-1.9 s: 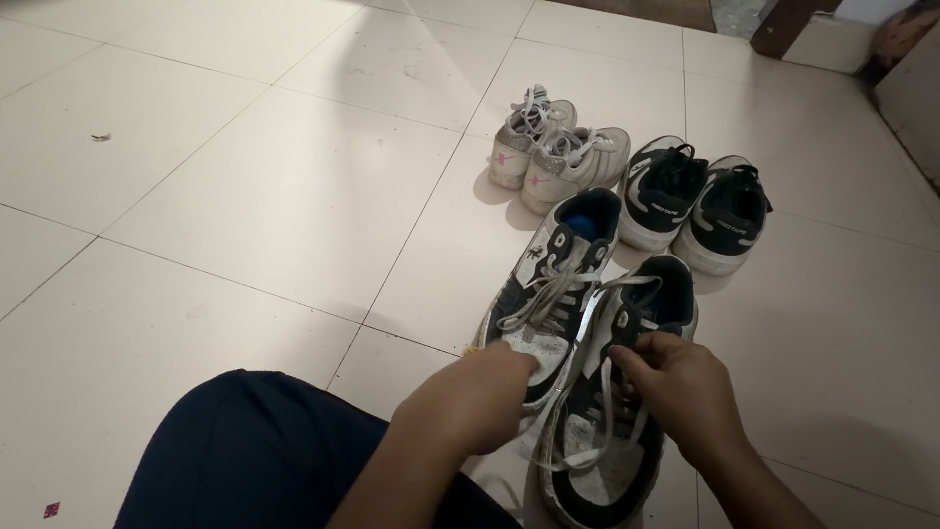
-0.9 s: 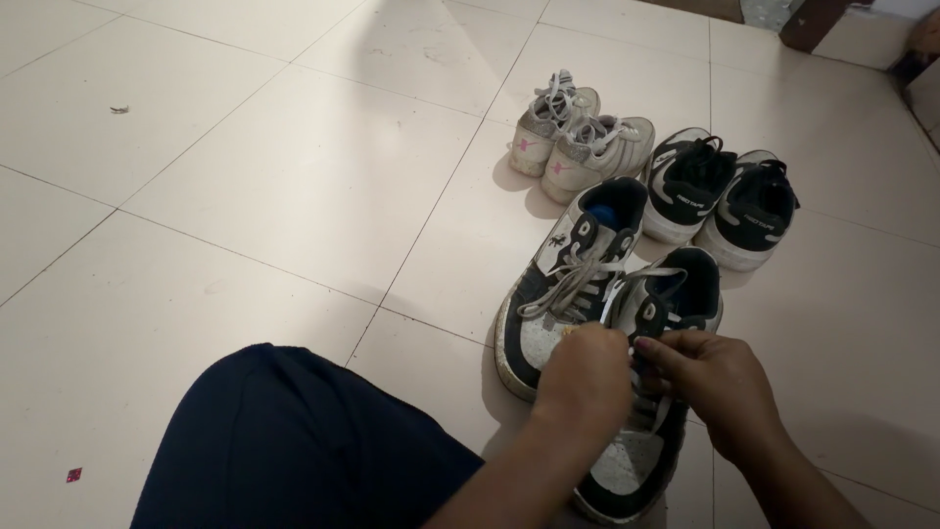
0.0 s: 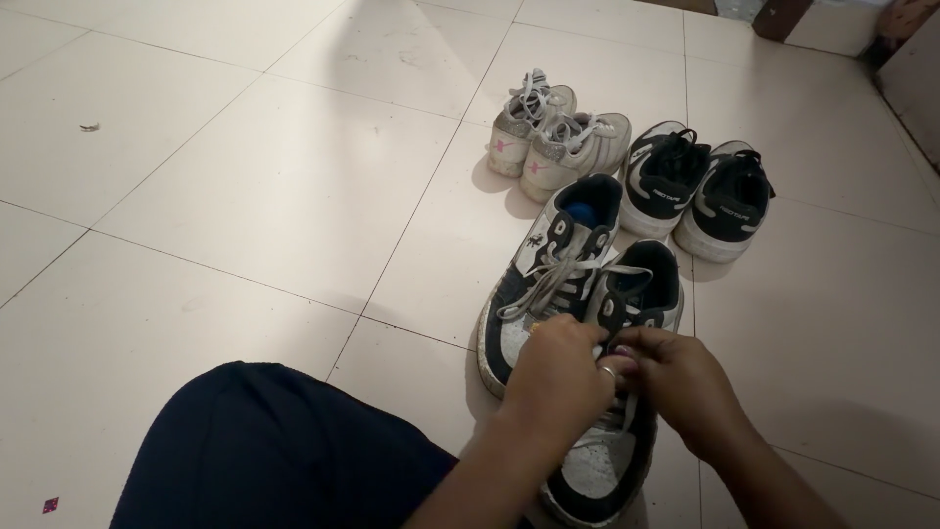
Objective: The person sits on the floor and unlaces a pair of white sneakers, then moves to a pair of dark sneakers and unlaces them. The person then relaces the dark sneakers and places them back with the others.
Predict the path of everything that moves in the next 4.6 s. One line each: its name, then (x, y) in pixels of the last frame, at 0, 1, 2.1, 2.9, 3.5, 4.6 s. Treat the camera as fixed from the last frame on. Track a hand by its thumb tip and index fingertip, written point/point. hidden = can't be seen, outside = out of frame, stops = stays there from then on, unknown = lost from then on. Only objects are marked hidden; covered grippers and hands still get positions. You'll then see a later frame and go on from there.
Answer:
black and white sneaker: (617, 388) (634, 353) (630, 337) (636, 347) (642, 350) (644, 347)
white shoelace: (614, 370) (617, 364) (625, 317) (633, 321) (645, 352) (679, 301)
left hand: (621, 363)/(601, 344) (603, 352)/(599, 348) (639, 361)/(634, 348) (623, 372)/(619, 376) (628, 383)/(625, 376) (631, 394)/(635, 385)
right hand: (616, 347)/(605, 344) (638, 358)/(638, 349) (655, 364)/(645, 346) (651, 374)/(642, 351) (654, 373)/(666, 365) (788, 227)/(789, 155)

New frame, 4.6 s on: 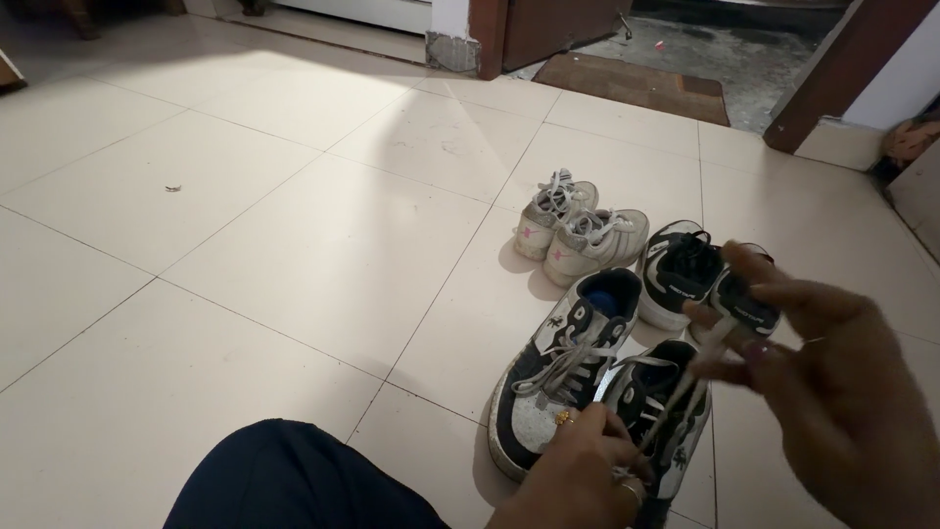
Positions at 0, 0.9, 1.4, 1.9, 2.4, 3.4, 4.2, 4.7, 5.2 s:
black and white sneaker: (646, 444) (638, 442) (635, 460) (642, 472) (635, 481) (628, 466) (639, 476) (637, 473) (626, 468)
white shoelace: (673, 404) (653, 393) (655, 414) (658, 419) (670, 423) (656, 422) (661, 439) (634, 455) (617, 459)
left hand: (633, 490)/(637, 481) (627, 436)/(620, 408) (657, 491)/(636, 463) (653, 490)/(642, 484) (670, 490)/(639, 468) (667, 481)/(631, 456) (637, 482)/(623, 471) (598, 405)/(606, 412) (589, 418)/(596, 418)
right hand: (761, 351)/(757, 293) (649, 458)/(650, 436) (669, 443)/(676, 445) (666, 419)/(666, 442) (702, 428)/(681, 436) (671, 449)/(673, 448) (680, 449)/(679, 447) (673, 454)/(682, 446) (668, 450)/(680, 435)

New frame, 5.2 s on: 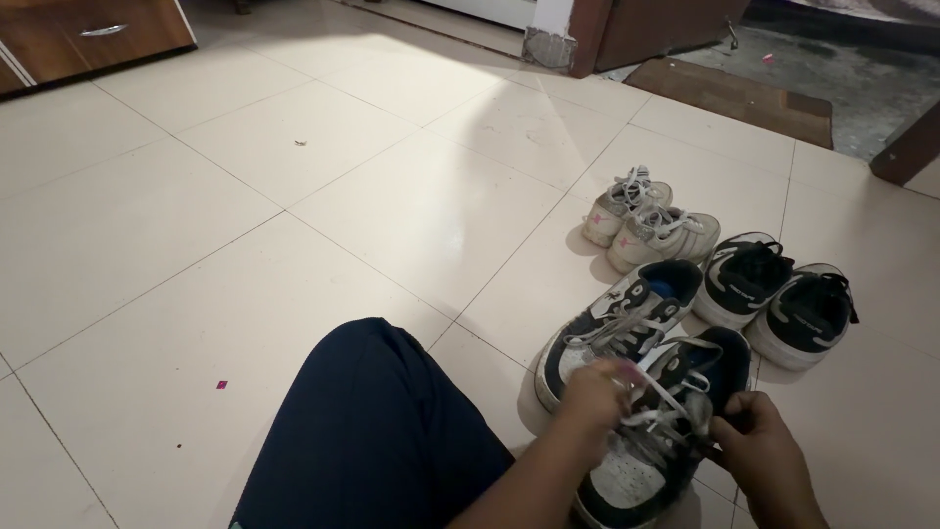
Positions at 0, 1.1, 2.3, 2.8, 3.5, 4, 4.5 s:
black and white sneaker: (664, 429) (658, 433) (661, 438) (669, 422) (673, 408) (676, 415) (675, 423)
white shoelace: (658, 403) (640, 388) (647, 416) (690, 416) (685, 425) (698, 419) (690, 405)
left hand: (639, 367)/(645, 370) (563, 327)/(574, 347) (593, 378)/(589, 358) (689, 447)/(691, 418) (695, 492)/(673, 468) (673, 433)/(672, 426) (681, 437)/(671, 425)
right hand: (706, 419)/(719, 411) (703, 425)/(717, 414) (695, 419)/(711, 410) (703, 433)/(734, 426) (687, 441)/(699, 434) (712, 412)/(715, 416) (680, 453)/(697, 424)

